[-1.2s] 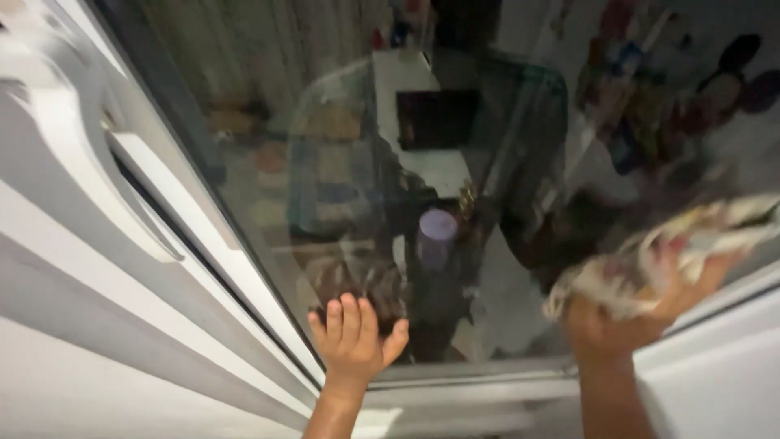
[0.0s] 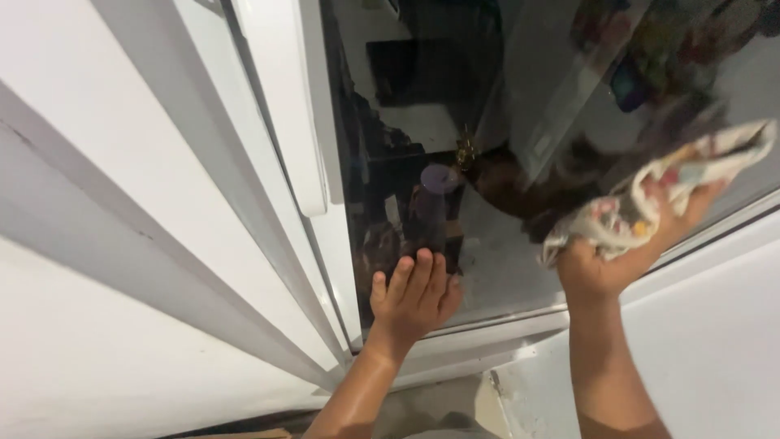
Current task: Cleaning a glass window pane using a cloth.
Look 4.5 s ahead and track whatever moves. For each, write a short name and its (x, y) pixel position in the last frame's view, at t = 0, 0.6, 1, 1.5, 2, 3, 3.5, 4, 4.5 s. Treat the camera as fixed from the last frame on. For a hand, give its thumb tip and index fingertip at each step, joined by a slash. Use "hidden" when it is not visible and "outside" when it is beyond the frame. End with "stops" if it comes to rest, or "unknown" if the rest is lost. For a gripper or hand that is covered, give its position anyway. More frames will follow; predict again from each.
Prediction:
cream patterned cloth: (652, 198) (689, 196) (602, 240) (588, 245) (565, 247) (645, 212) (693, 204) (763, 187) outside
right hand: (602, 209)/(664, 187) (648, 212)/(677, 178) (565, 252)/(586, 245) (564, 269)/(580, 251) (540, 259)/(555, 247) (590, 235)/(647, 216) (641, 226)/(703, 210) (716, 187)/outside outside

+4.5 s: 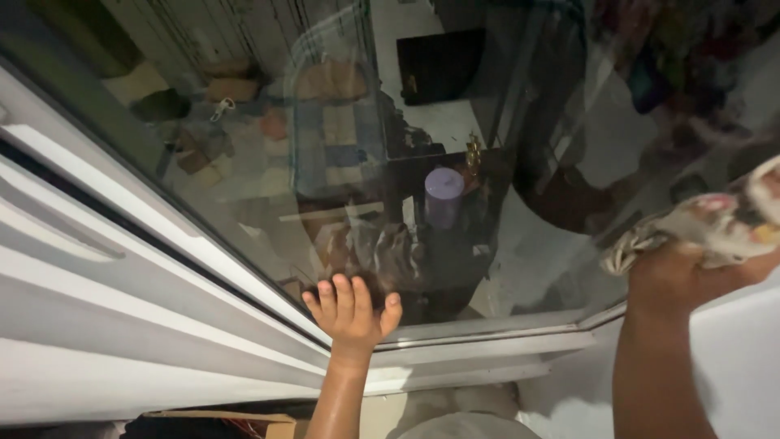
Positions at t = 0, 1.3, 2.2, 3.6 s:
cream patterned cloth: (707, 224) (427, 279) (374, 250) (391, 271)
left hand: (391, 292)/(356, 275) (480, 330)/(441, 277) (422, 260)/(386, 271) (417, 280)/(397, 267)
right hand: (713, 214)/(759, 195) (522, 327)/(495, 310) (629, 237)/(672, 201) (626, 233)/(674, 196)

